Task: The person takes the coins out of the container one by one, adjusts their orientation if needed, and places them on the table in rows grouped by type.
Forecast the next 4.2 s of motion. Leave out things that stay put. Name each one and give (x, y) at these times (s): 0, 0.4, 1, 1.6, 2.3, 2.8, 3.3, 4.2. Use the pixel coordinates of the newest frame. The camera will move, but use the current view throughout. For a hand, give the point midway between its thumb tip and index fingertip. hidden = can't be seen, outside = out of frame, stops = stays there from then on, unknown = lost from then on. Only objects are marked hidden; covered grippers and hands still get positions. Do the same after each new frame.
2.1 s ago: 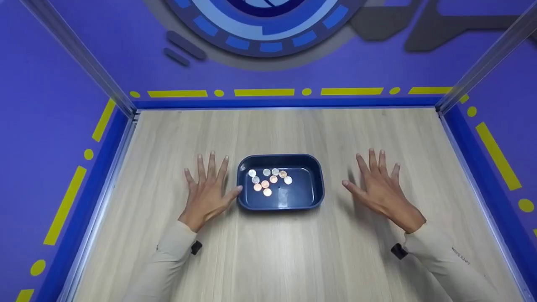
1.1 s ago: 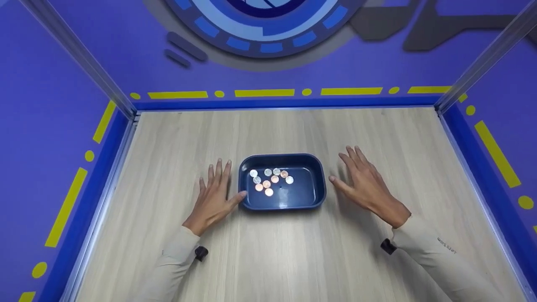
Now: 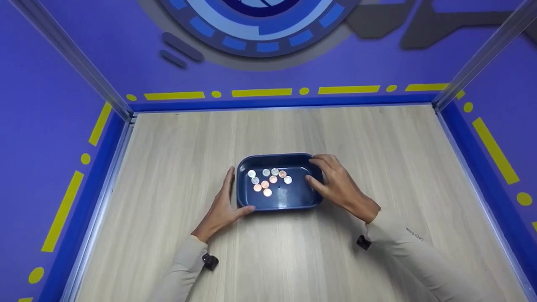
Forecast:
silver coin: (288, 180) (288, 180) (288, 180) (288, 180) (287, 180) (286, 178) (301, 172) (329, 168)
right hand: (311, 171) (300, 175) (293, 180) (291, 181) (291, 184) (290, 182) (305, 176) (332, 173)

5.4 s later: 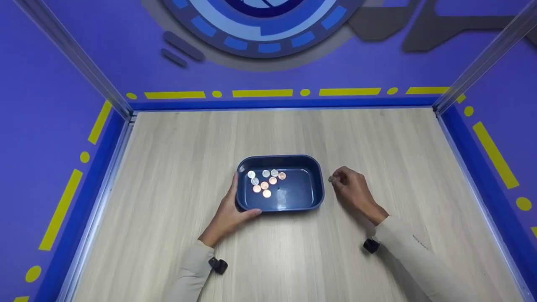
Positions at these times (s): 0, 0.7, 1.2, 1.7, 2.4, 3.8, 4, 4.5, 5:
right hand: (336, 182) (336, 182) (336, 176) (321, 175) (301, 179) (286, 181) (286, 180) (285, 180) (285, 186)

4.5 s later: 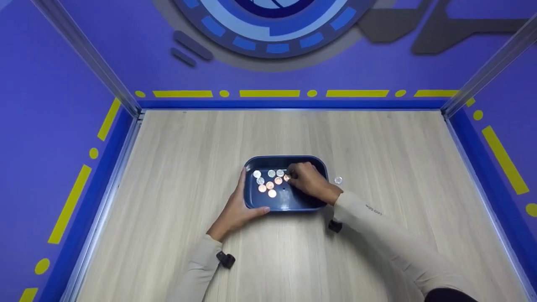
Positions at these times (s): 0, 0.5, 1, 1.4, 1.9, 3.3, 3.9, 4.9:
copper coin: (287, 177) (287, 180) (293, 185) (303, 187) (318, 185) (345, 180) stops
right hand: (290, 181) (290, 186) (296, 189) (307, 189) (319, 186) (349, 185) stops

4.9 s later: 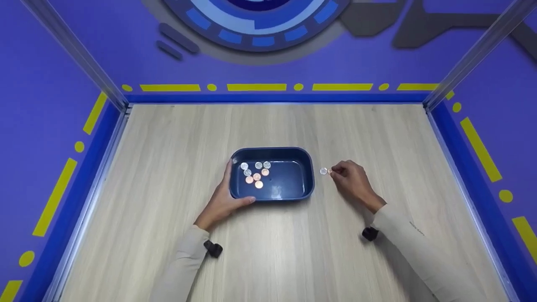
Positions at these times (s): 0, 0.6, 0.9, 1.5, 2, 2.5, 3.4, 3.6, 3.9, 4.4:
right hand: (335, 176) (334, 175) (334, 174) (336, 168) (326, 154) (303, 159) (278, 170) (276, 172) (273, 176) (270, 177)

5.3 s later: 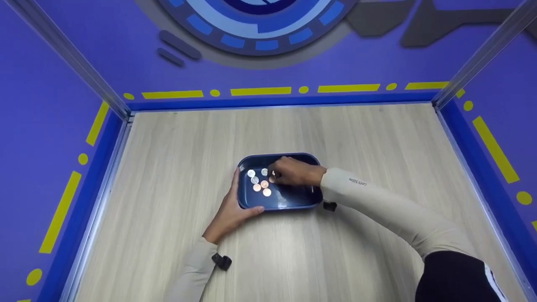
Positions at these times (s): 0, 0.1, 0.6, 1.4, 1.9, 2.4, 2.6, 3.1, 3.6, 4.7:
copper coin: (272, 179) (272, 179) (274, 181) (292, 175) (302, 173) (313, 171) (319, 170) (327, 174) (337, 183) (342, 184)
right hand: (274, 182) (273, 182) (277, 184) (294, 178) (304, 178) (316, 175) (321, 175) (330, 177) (339, 186) (345, 188)

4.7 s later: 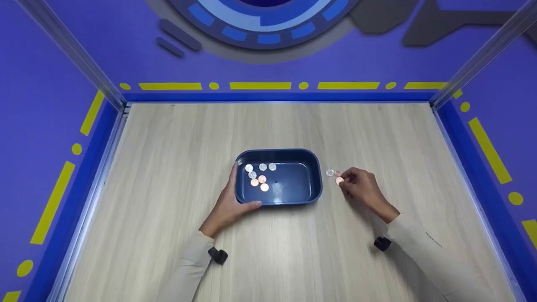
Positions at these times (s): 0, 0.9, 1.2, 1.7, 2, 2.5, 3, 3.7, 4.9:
right hand: (343, 185) (342, 185) (343, 183) (341, 175) (330, 173) (314, 173) (297, 174) (279, 173) (266, 180)

